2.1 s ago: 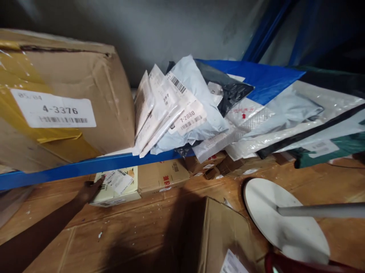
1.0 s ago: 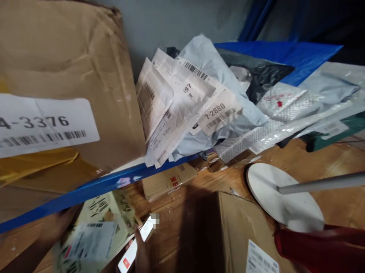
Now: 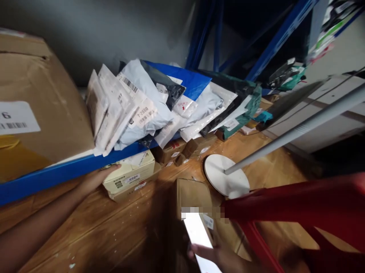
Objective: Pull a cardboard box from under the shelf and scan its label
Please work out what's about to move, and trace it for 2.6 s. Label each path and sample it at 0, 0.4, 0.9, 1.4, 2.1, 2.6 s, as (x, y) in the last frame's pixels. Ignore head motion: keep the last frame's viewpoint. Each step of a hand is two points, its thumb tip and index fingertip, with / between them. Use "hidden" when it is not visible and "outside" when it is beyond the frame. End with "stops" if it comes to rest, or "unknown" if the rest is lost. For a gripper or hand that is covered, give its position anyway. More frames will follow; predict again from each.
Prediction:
pale yellow printed carton: (130, 174) (143, 164) stops
smartphone: (200, 241) outside outside (251, 267) stops
left hand: (125, 161)/(122, 168) (132, 174)/(124, 177) outside/(193, 253) outside/(191, 253) outside/(191, 254) unknown
right hand: (190, 244)/(189, 237) (253, 254)/(225, 258) outside/(247, 264) outside/(243, 246) outside/(240, 247) outside/(239, 245)

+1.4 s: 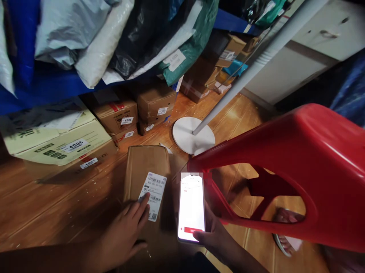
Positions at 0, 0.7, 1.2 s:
left hand: (150, 242)/(149, 207) (139, 234)/(148, 208) unknown

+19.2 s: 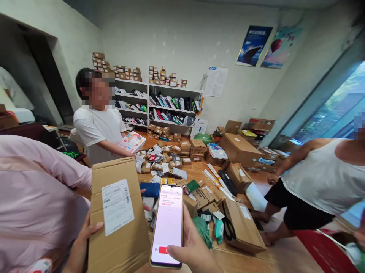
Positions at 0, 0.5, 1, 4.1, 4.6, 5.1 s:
brown cardboard box with white shipping label: (118, 215) (105, 202) (87, 185) hidden hidden hidden
smartphone: (168, 224) (167, 223) (176, 241) hidden hidden hidden
right hand: (170, 251)/(172, 198) (172, 234)/(171, 202) (184, 210)/(173, 217) unknown

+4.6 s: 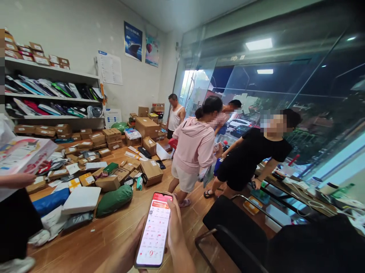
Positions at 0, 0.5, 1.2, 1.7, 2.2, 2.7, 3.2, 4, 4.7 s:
smartphone: (155, 229) (152, 223) (148, 221) (147, 219) (148, 217) (148, 218) (147, 218) (146, 218) (144, 216)
left hand: (142, 225)/(152, 210) (141, 252)/(141, 208) (141, 233)/(140, 206) (136, 247)/(139, 203) (135, 243)/(139, 205) (136, 238)/(139, 202) (143, 224)/(140, 203) (132, 245)/(141, 202) (131, 240)/(136, 202)
right hand: (169, 198)/(165, 193) (156, 233)/(153, 211) (146, 241)/(152, 207) (153, 224)/(150, 205) (153, 222)/(151, 204) (151, 224)/(151, 202) (148, 229)/(150, 205) (163, 199)/(154, 202) (156, 200)/(149, 203)

